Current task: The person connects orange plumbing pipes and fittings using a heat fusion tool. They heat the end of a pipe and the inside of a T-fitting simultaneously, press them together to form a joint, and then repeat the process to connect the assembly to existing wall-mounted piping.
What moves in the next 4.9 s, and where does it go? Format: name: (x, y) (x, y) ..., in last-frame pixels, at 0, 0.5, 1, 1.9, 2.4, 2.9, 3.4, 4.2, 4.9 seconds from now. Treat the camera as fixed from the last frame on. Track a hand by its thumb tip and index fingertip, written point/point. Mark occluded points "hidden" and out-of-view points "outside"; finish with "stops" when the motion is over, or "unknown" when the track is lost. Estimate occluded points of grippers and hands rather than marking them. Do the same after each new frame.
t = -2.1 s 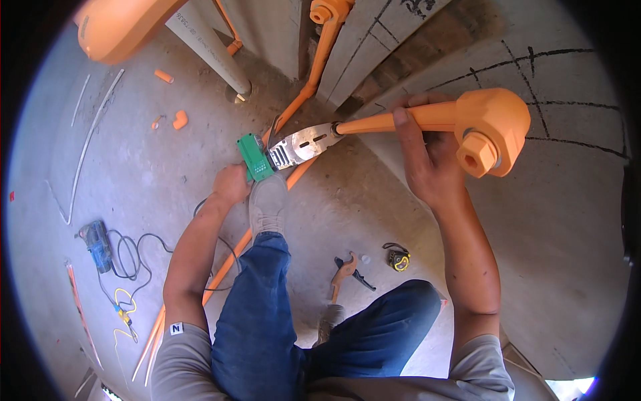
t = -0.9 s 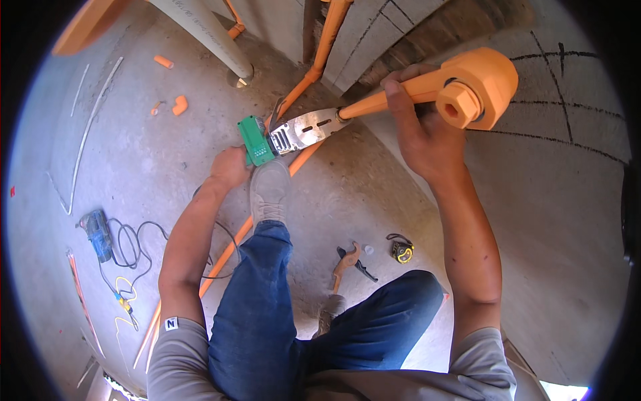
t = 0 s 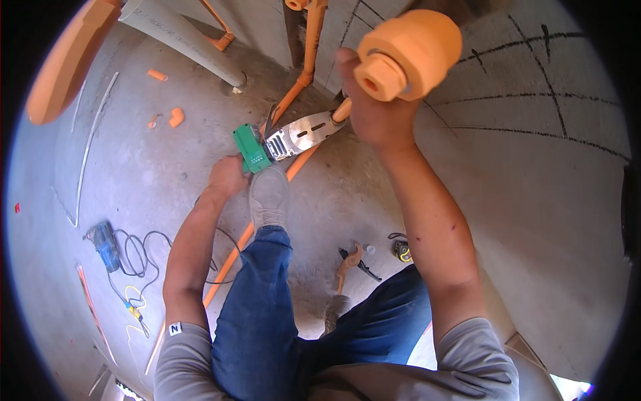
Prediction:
short orange pipe with plugged elbow fitting: (379, 80) (393, 88) (397, 96) (399, 106) stops
right hand: (337, 54)/(351, 66) (350, 74)/(358, 77) (351, 72)/(366, 85) (362, 75)/(371, 96) (367, 78)/(375, 101) (364, 83)/(372, 96) (363, 84)/(373, 94) (364, 85)/(374, 97) (362, 84)/(377, 99)

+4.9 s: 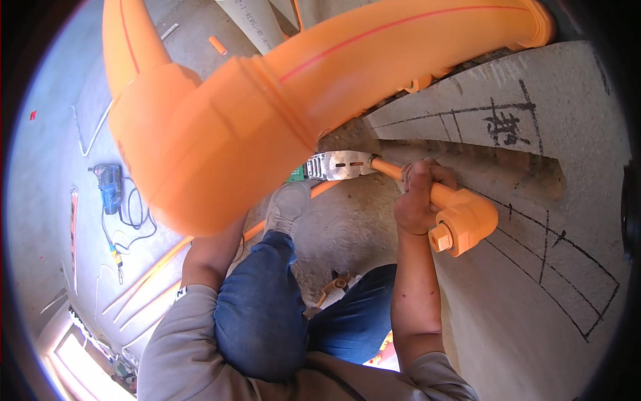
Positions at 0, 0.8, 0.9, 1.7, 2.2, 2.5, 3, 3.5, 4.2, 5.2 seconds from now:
green and silver heat fusion tool: (314, 167) (318, 171) (318, 171) (318, 171) (312, 163) (307, 158) (296, 148) (290, 143) (306, 158) (312, 165)
short orange pipe with plugged elbow fitting: (436, 193) (436, 192) (435, 192) (434, 193) (434, 180) (427, 164) (419, 134) (398, 191) (417, 158) (435, 176)
left hand: (279, 176)/(274, 169) (280, 181)/(276, 171) (281, 181)/(277, 171) (278, 180)/(275, 172) (278, 178)/(277, 162) (277, 174)/(276, 157) (271, 165)/(272, 151) (267, 162)/(266, 149) (279, 171)/(277, 159) (278, 177)/(275, 168)
right hand: (415, 160)/(421, 175) (416, 161)/(421, 172) (417, 160)/(421, 172) (415, 161)/(420, 174) (415, 148)/(418, 161) (413, 139)/(421, 145) (404, 155)/(406, 136) (422, 145)/(424, 128) (403, 128)/(405, 118) (412, 144)/(427, 158)

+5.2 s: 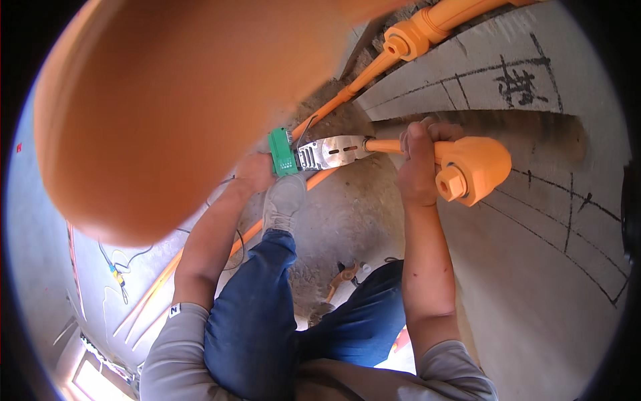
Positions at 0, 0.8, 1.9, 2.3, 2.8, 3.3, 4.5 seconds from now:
short orange pipe with plugged elbow fitting: (439, 152) (437, 153) (436, 153) (438, 153) (438, 149) (436, 143) (422, 128)
right hand: (411, 120)/(428, 133) (412, 124)/(427, 136) (407, 122)/(425, 135) (411, 123)/(427, 136) (415, 121)/(427, 133) (416, 116)/(427, 129) (399, 141)/(416, 130)

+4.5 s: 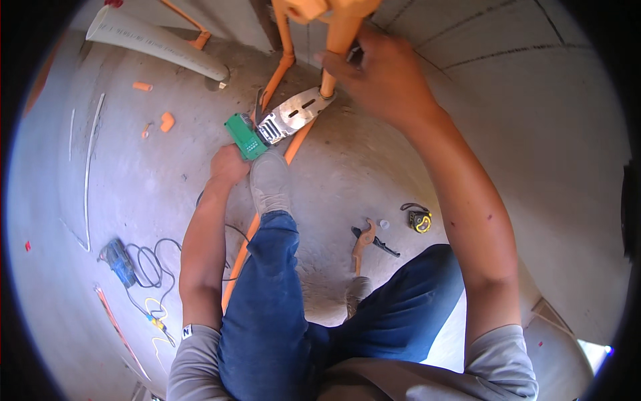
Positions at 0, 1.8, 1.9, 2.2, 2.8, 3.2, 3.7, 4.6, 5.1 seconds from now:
green and silver heat fusion tool: (265, 132) (265, 132) (266, 131) (268, 131) (226, 187) (202, 202) (177, 232) (144, 186) (146, 186)
short orange pipe with plugged elbow fitting: (340, 35) (338, 50) (339, 50) (328, 26) (357, 109) (375, 87) (433, 130) (428, 76) (388, 65)
left hand: (247, 157)/(240, 151) (245, 160)/(241, 151) (245, 160)/(241, 151) (251, 160)/(246, 153) (220, 209)/(217, 202) (209, 220)/(203, 211) (198, 240)/(193, 231) (179, 185)/(182, 189) (181, 191)/(184, 200)
right hand: (321, 57)/(338, 42) (320, 60)/(342, 54) (320, 61)/(342, 54) (302, 47)/(324, 33) (300, 97)/(319, 109) (303, 55)/(323, 81) unknown

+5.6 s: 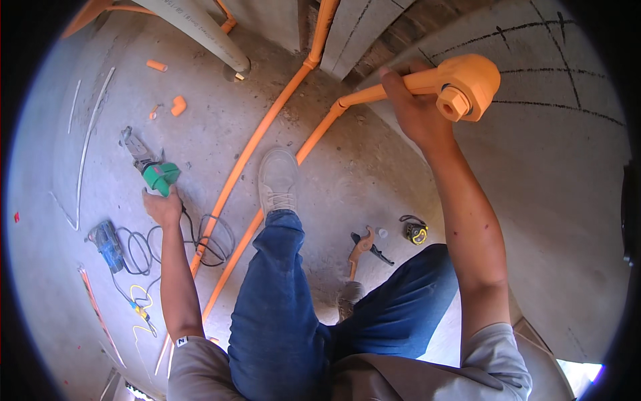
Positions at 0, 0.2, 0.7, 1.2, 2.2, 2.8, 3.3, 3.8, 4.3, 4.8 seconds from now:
green and silver heat fusion tool: (149, 167) (134, 162) stops
short orange pipe with plugged elbow fitting: (416, 84) (409, 82) (413, 78) (414, 78) (409, 76) (399, 75) (399, 74) (394, 76) (389, 71) (394, 72)
left hand: (168, 184)/(145, 191) (184, 162)/(165, 145) (394, 81)/(393, 38) (409, 86)/(411, 53) (405, 87)/(408, 60) (398, 86)/(401, 56) (384, 77)/(399, 53) (389, 81)/(399, 53) stops
right hand: (378, 70)/(387, 82) (377, 70)/(386, 82) (378, 68)/(381, 70) (382, 73)/(380, 67) (372, 78)/(374, 63) (359, 83)/(360, 66) (354, 83)/(355, 68) (357, 85)/(358, 75) (358, 79)/(361, 70) (359, 78)/(362, 67)

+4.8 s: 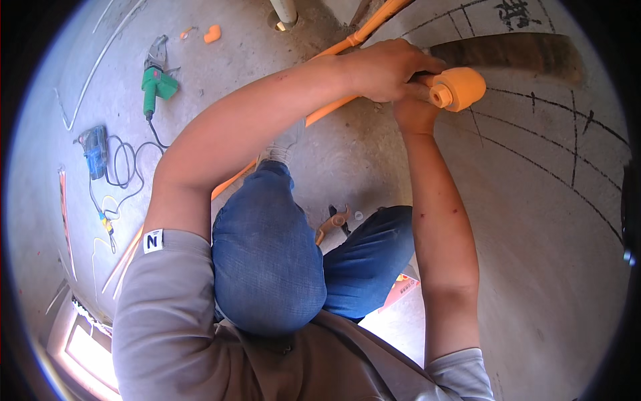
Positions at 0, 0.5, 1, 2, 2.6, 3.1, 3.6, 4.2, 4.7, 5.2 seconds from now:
short orange pipe with plugged elbow fitting: (429, 82) (424, 77) (415, 77) (401, 81) (421, 83) (422, 83) (421, 83) (409, 70) (432, 66) (439, 64)
long orange pipe with small elbow: (230, 181) (230, 181) (230, 181) (201, 209) (209, 198) hidden hidden hidden (228, 173) (231, 170)
left hand: (422, 88)/(441, 67) (425, 89)/(442, 64) (365, 87)/(360, 61) (367, 97)/(363, 79) (367, 92)/(366, 79) (368, 91)/(366, 82) (365, 92)/(363, 80) (375, 83)/(372, 74) (378, 80)/(370, 71) (377, 78)/(371, 71)
right hand: (395, 74)/(402, 66) (394, 72)/(401, 63) (402, 65)/(400, 67) (399, 71)/(405, 82) (404, 69)/(411, 79) (402, 68)/(408, 78) (404, 67)/(410, 77) (438, 99)/(450, 98) (493, 101)/(505, 65) (497, 99)/(502, 73)

